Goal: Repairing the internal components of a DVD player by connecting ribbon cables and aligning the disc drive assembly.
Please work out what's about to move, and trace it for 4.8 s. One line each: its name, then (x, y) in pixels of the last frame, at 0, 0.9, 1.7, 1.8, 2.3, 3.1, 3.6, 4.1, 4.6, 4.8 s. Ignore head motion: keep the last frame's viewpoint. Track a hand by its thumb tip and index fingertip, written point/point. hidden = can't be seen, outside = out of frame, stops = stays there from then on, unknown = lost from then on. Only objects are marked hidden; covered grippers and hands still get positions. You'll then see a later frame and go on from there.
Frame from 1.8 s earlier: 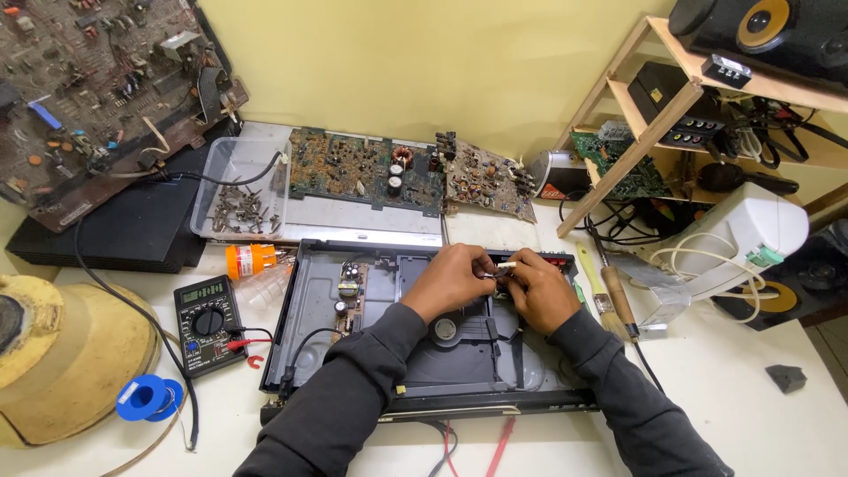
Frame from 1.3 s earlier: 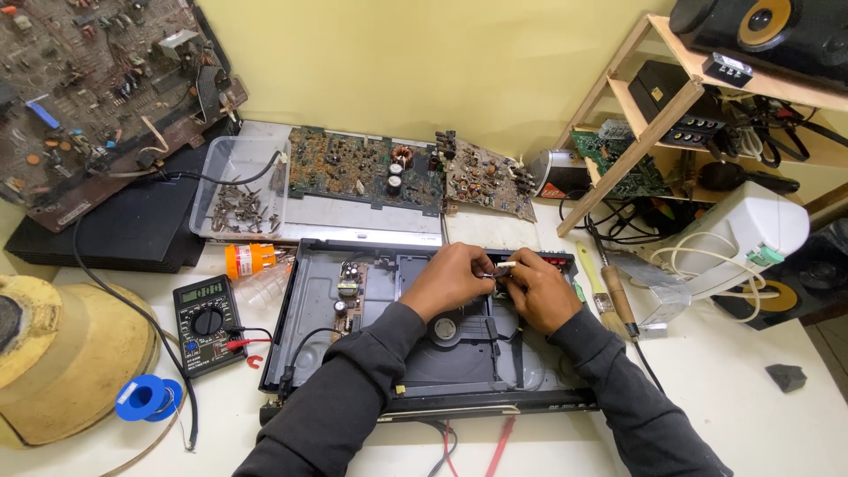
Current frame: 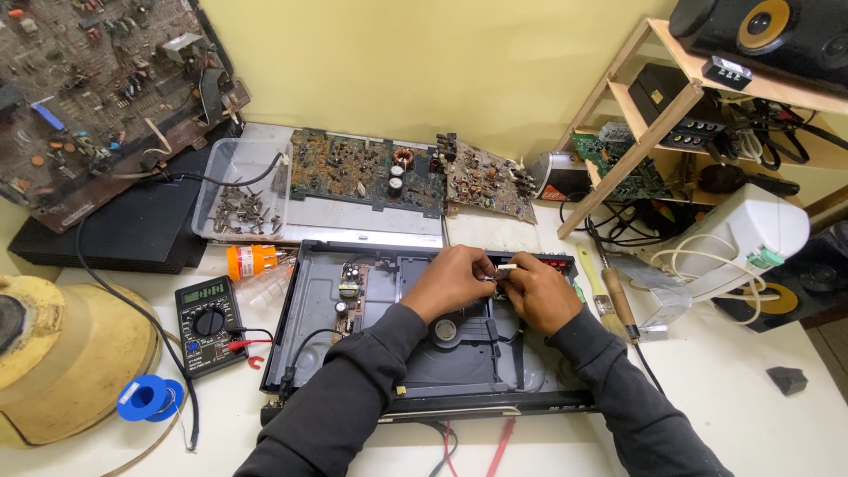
right hand: (507, 283)/(514, 288) (508, 282)/(510, 290) (511, 281)/(507, 280) (512, 281)/(508, 280) (511, 282)/(505, 282) (508, 283)/(505, 283) (506, 284)/(506, 287) (506, 284)/(501, 285) (507, 284)/(500, 286) (510, 280)/(502, 274)

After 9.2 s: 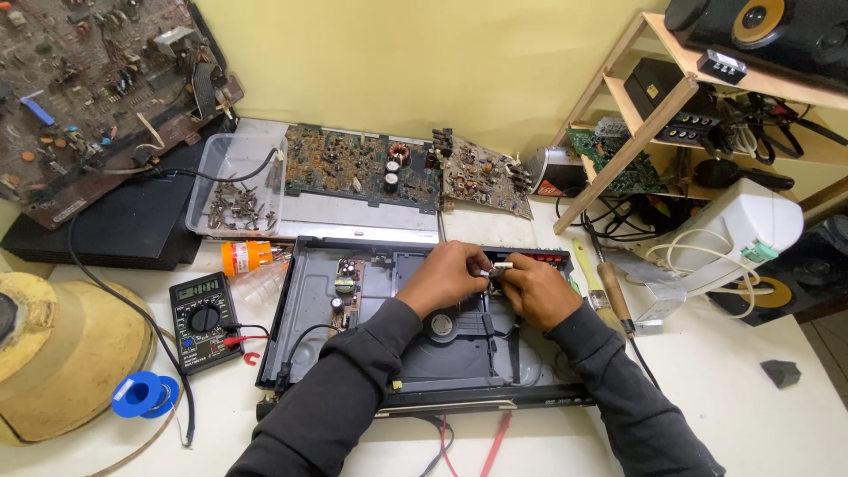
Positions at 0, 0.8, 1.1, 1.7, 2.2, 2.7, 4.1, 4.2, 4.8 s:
right hand: (503, 281)/(508, 289) (504, 282)/(499, 270) (510, 268)/(497, 260) (512, 264)/(500, 259) (514, 270)/(503, 257) (507, 269)/(500, 259) (498, 267)/(496, 262) stops

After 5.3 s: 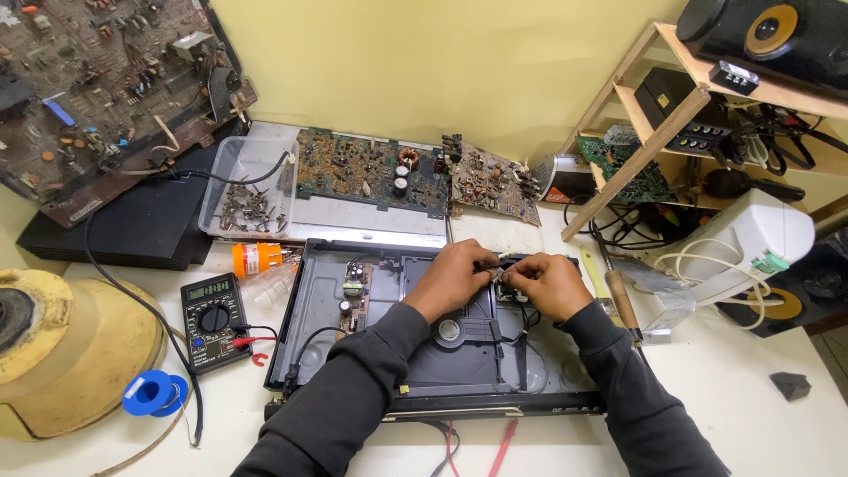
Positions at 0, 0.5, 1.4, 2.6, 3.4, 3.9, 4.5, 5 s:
open black DVD player: (436, 329) (436, 329) (436, 329) (434, 341) (436, 349) stops
white flat ribbon cable: (497, 274) (499, 273) (502, 266) (517, 296) (523, 300) (521, 303) stops
white connector with black wires: (506, 254) (508, 250) (503, 247) (516, 278) stops
left hand: (489, 272)/(495, 262) (492, 272)/(498, 257) (489, 265)/(495, 250) (466, 278)/(485, 258) (471, 287)/(489, 267) (470, 287)/(487, 267) (467, 289)/(483, 274) (470, 292)/(487, 276)
right hand: (509, 275)/(510, 272) (509, 280)/(501, 247) (519, 272)/(512, 268) (532, 299)/(527, 291) (550, 301)/(540, 290) (526, 301)/(528, 293) (535, 300)/(525, 289) (526, 303)/(518, 289)

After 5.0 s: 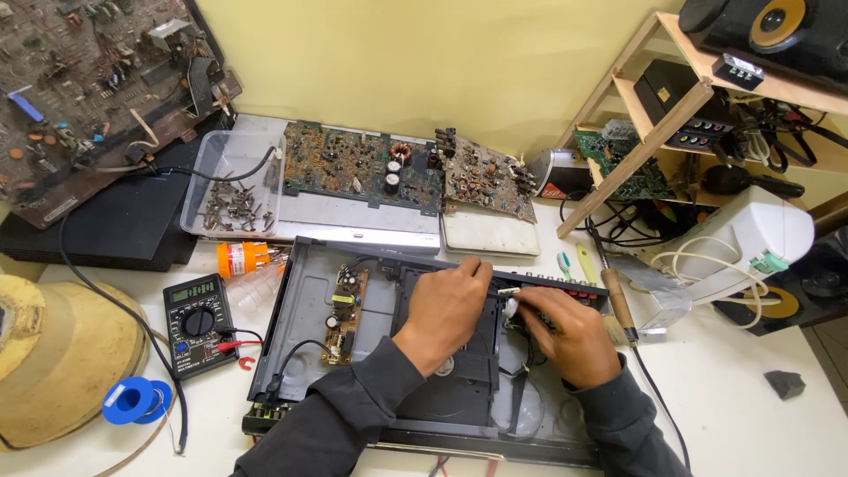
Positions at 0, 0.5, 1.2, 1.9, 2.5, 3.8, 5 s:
white flat ribbon cable: (510, 307) (509, 305) (502, 302) (500, 293) stops
white connector with black wires: (509, 291) (520, 312) (514, 296) (509, 283) (510, 280) stops
left hand: (463, 294)/(481, 278) (506, 314)/(492, 289) (493, 298)/(499, 290) (492, 295)/(498, 282) (493, 293)/(501, 281) (491, 286)/(499, 275) (489, 285)/(498, 273)
right hand: (522, 306)/(513, 292) (522, 310)/(509, 290) (521, 299)/(506, 285) (515, 299)/(511, 284) (511, 292)/(513, 287) (503, 293)/(505, 283) (509, 289)/(510, 281)

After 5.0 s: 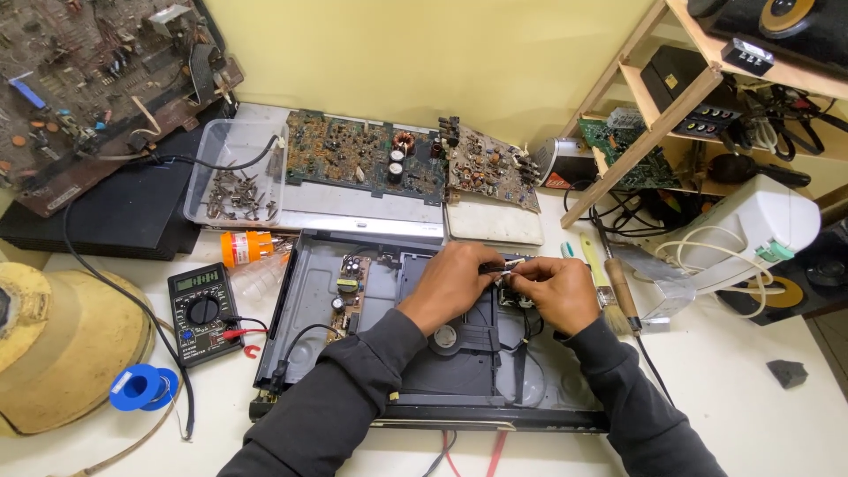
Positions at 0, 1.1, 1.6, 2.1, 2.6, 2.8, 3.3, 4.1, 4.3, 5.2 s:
open black DVD player: (432, 334) (432, 332) (432, 333) (432, 332) (432, 332) (433, 332) (432, 333) (431, 331) (432, 333) (447, 342)
white connector with black wires: (514, 262) (512, 262) (513, 263) (513, 263) (513, 262) (512, 263) (512, 263) (505, 258) (506, 251) (540, 325)
left hand: (494, 274)/(503, 263) (491, 273)/(498, 262) (492, 274)/(500, 263) (494, 273)/(501, 263) (493, 275)/(500, 264) (492, 274)/(499, 263) (492, 275)/(501, 264) (475, 272)/(486, 250) (474, 267)/(487, 249) (532, 308)/(508, 286)
right hand: (513, 279)/(514, 271) (505, 281)/(507, 280) (509, 279)/(510, 281) (510, 278)/(511, 283) (511, 281)/(513, 286) (509, 283)/(513, 288) (515, 276)/(514, 276) (509, 328)/(504, 325) (509, 328)/(506, 320) (564, 277)/(601, 256)

